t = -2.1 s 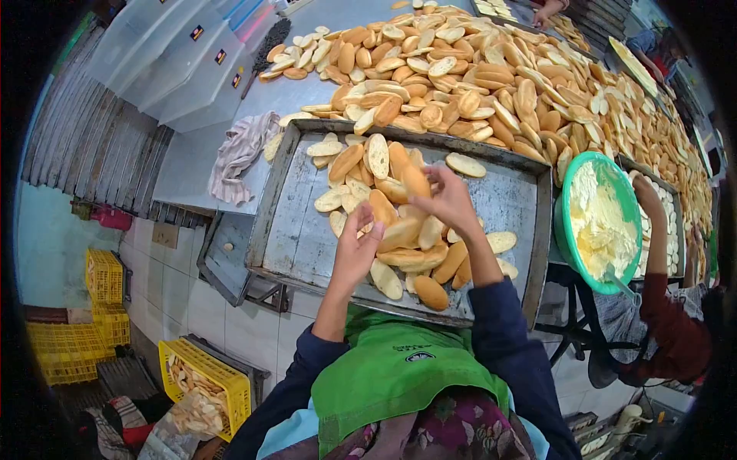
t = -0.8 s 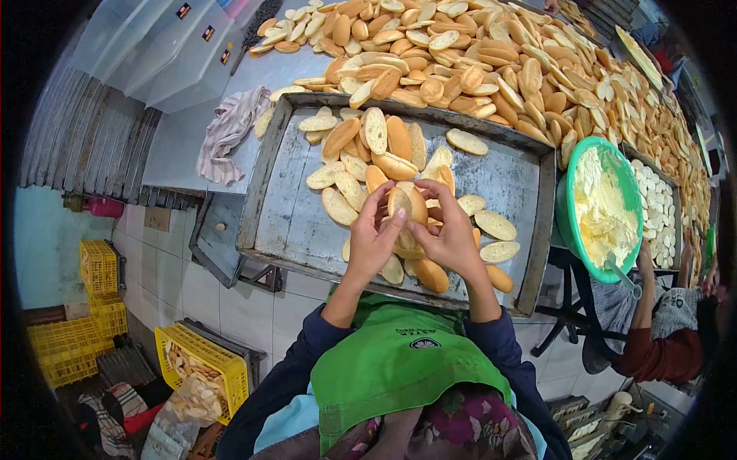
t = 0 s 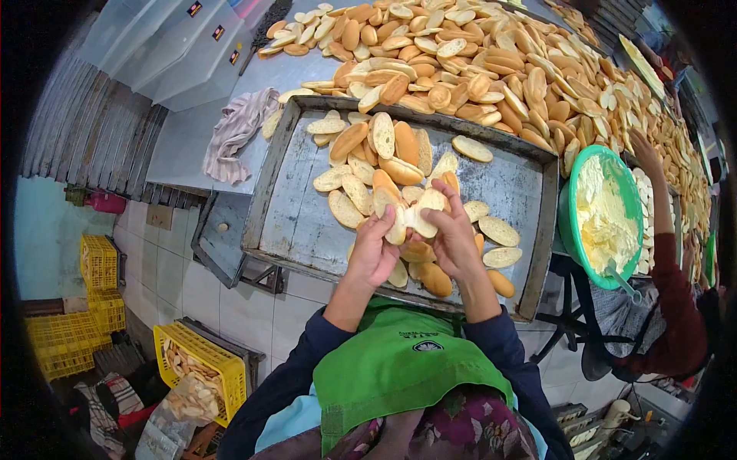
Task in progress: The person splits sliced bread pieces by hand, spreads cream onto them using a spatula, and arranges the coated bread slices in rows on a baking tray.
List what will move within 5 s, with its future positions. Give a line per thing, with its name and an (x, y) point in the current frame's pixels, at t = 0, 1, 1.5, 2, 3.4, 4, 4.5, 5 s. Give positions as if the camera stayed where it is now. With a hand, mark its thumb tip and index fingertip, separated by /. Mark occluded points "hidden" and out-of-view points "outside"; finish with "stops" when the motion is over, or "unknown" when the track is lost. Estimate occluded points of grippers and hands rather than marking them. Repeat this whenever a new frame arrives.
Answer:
light blue spatula: (620, 281) (620, 281) (620, 281) (620, 281) (620, 281) (620, 281) (617, 277) (616, 243)
oval bread slice: hidden hidden hidden hidden hidden (490, 221) (519, 230) (464, 229)
sliced golden bread roll: (405, 144) (404, 141) (406, 193) (402, 190) hidden hidden hidden hidden
left hand: (394, 212)/(404, 205) (386, 227)/(377, 199) (403, 202)/(389, 172) (390, 196)/(371, 186) (216, 15)/(228, 15) (488, 245)/(492, 217) (499, 227)/(526, 203) (458, 236)/(468, 217)
right hand: (425, 212)/(432, 184) (402, 154)/(407, 130) (408, 214)/(409, 173) (403, 207)/(417, 177) (438, 217)/(429, 186) (444, 311)/(448, 283) (626, 284)/(627, 283) (633, 267)/(628, 264)

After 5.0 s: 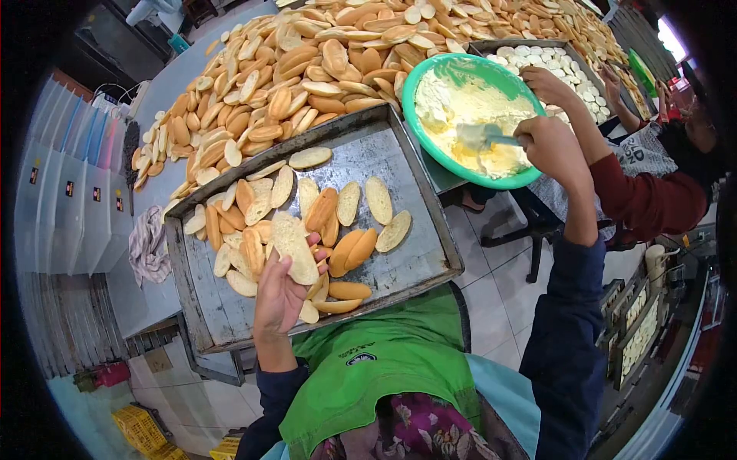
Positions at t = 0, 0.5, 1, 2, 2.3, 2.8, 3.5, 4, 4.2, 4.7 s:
light blue spatula: (487, 137) (489, 154) (361, 204) (357, 278) (340, 256) (423, 233) (479, 226) (470, 216) (462, 215) (356, 264)
oval bread slice: (295, 247) (310, 241) (278, 236) (275, 301) (304, 322) (339, 296) (423, 274) (418, 265) stops
oval bread slice: (362, 248) (362, 248) (362, 248) (362, 248) (362, 248) (362, 248) (362, 248) (366, 238) (354, 244) (316, 264)
left hand: (288, 258)/(297, 233) (290, 249)/(309, 219) (269, 245)/(292, 212) (269, 307)/(282, 244) (291, 321)/(303, 256) (329, 298)/(328, 246) (409, 280)/(401, 260) (372, 239)/(362, 230) (369, 249)/(360, 232) (287, 264)/(300, 241)
right hand: (528, 145)/(521, 145) (533, 159)/(527, 158) (396, 234)/(388, 229) (400, 280)/(396, 274) (393, 262)/(388, 258) (428, 273)/(428, 256) (473, 265)/(475, 248) (469, 255)/(468, 240) (464, 256)/(464, 240) (394, 285)/(385, 280)

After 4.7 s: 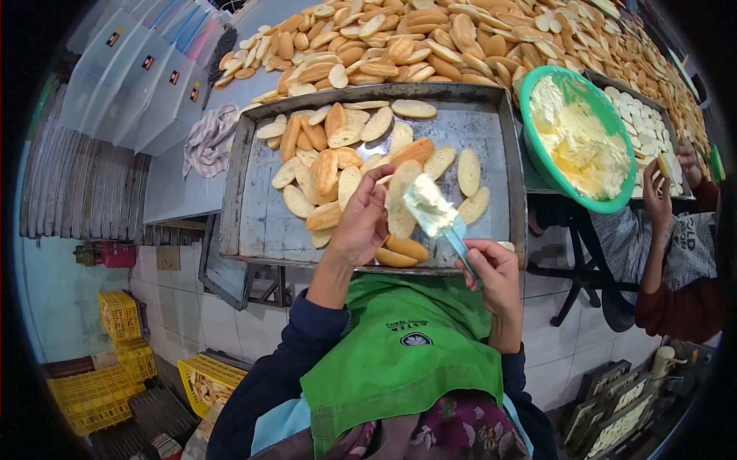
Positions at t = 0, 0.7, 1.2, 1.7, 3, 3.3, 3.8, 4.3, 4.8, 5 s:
light blue spatula: (439, 216) (412, 205) (419, 211) (468, 198) (558, 211) (582, 225) (600, 180) (608, 158) (615, 132) (606, 151)
oval bread slice: (402, 198) (374, 185) (387, 184) (392, 218) (486, 205) (490, 223) stops
oval bread slice: (473, 206) (473, 206) (473, 206) (473, 206) (473, 206) (473, 206) (482, 182) (442, 117) outside (435, 169)
left hand: (378, 182)/(395, 169) (349, 184)/(369, 158) (367, 184)/(375, 162) (367, 216)/(393, 184) (482, 198)/(495, 197) (487, 209)/(498, 208) (464, 186)/(493, 183) (187, 18)/outside (284, 38)/(281, 6) (417, 173)/(411, 147)
right hand: (469, 251)/(460, 243) (442, 230)/(442, 215) (451, 233)/(453, 218) (492, 231)/(497, 222) (541, 238)/(555, 235) (554, 253)/(566, 250) (602, 233)/(606, 220) (620, 30)/(623, 23) (644, 147)/(649, 147) (630, 170)/(630, 168)

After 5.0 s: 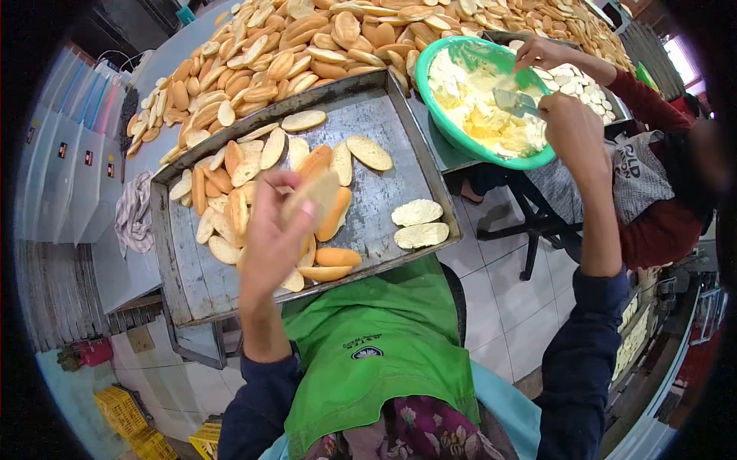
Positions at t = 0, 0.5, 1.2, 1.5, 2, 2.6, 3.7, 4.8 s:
light blue spatula: (518, 105) (502, 141) (545, 167) (492, 140) (377, 178) (351, 220) (370, 240) (493, 184)
oval bread slice: (311, 200) (328, 227) (334, 193) (333, 199) (316, 192) (264, 191) (313, 212) (404, 188)
left hand: (307, 202)/(295, 176) (325, 232)/(315, 214) (313, 200)/(325, 178) (314, 208)/(323, 180) (301, 198)/(315, 169) (254, 202)/(271, 174) (310, 227)/(311, 180) (392, 169)/(403, 165)
right hand: (550, 116)/(550, 114) (518, 131)/(513, 129) (562, 176)/(563, 177) (514, 150)/(516, 151) (412, 211)/(410, 200) (399, 227)/(394, 212) (413, 234)/(410, 233) (507, 216)/(503, 210)

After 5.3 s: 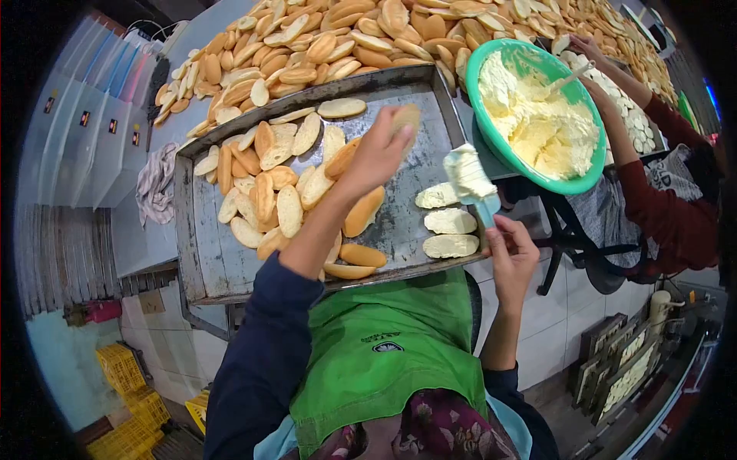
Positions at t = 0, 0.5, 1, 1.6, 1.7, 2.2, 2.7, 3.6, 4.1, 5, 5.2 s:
light blue spatula: (474, 186) (395, 206) (412, 218) (453, 164) (490, 168) (528, 179) (545, 151) (562, 147) (456, 169) (383, 219) (384, 198)
oval bread slice: (404, 127) (372, 200) (332, 178) (402, 231) (408, 181) (436, 171) stops
oval bread slice: (342, 158) (342, 158) (342, 158) (342, 158) (342, 158) (342, 158) (354, 149) (330, 204) (343, 197) (313, 192) (353, 232)
left hand: (415, 142)/(413, 122) (352, 198)/(373, 169) (317, 185)/(322, 150) (388, 234)/(404, 175) (405, 189)/(401, 140) (422, 181)/(412, 160) (358, 160)/(359, 134) (317, 216)/(316, 175) (317, 201)/(335, 171) (302, 205)/(303, 170) (338, 233)/(346, 184)
right hand: (493, 229)/(496, 218) (426, 233)/(428, 217) (451, 237)/(449, 222) (480, 211)/(485, 197) (495, 213)/(503, 200) (525, 223)/(535, 210) (565, 203)/(567, 193) (597, 170)/(595, 178) (492, 211)/(489, 203) (424, 236)/(424, 222) (422, 222)/(423, 210)

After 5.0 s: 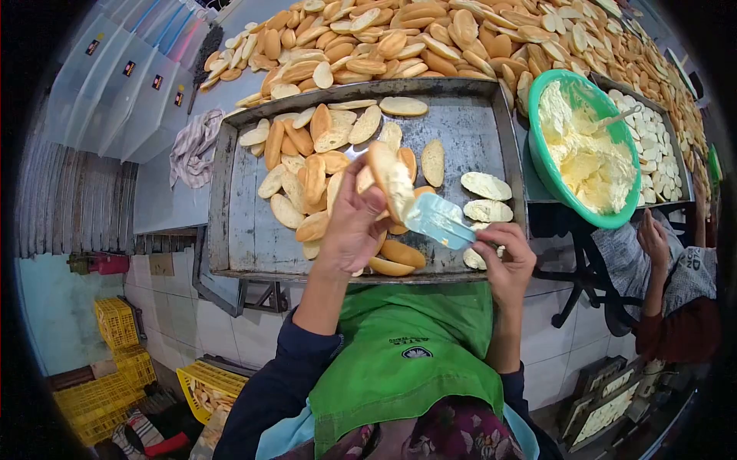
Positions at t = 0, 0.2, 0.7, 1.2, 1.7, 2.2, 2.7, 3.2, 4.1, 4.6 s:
light blue spatula: (441, 221) (446, 201) (557, 198) (574, 211) (556, 202) (457, 196) (456, 205) (439, 209) (435, 222) (458, 200)
oval bread slice: (391, 182) (429, 227) (472, 168) (486, 166) stops
oval bread slice: (433, 163) (433, 163) (433, 163) (433, 163) (446, 148) (425, 187) (410, 192) (426, 216) (389, 182) (413, 218)
left hand: (376, 192)/(372, 158) (411, 226)/(414, 181) (462, 170)/(464, 149) (480, 156)/(486, 152) (446, 158)/(438, 133) (415, 186)/(422, 160) (397, 201)/(404, 158) (410, 209)/(412, 160) (382, 201)/(373, 155) (397, 226)/(404, 176)
right hand: (476, 244)/(480, 231) (477, 230)/(481, 219) (545, 242)/(549, 229) (562, 256)/(568, 244) (553, 250)/(557, 239) (483, 235)/(478, 226) (488, 236)/(490, 224) (476, 237)/(479, 224) (482, 245)/(484, 232) (497, 237)/(496, 224)

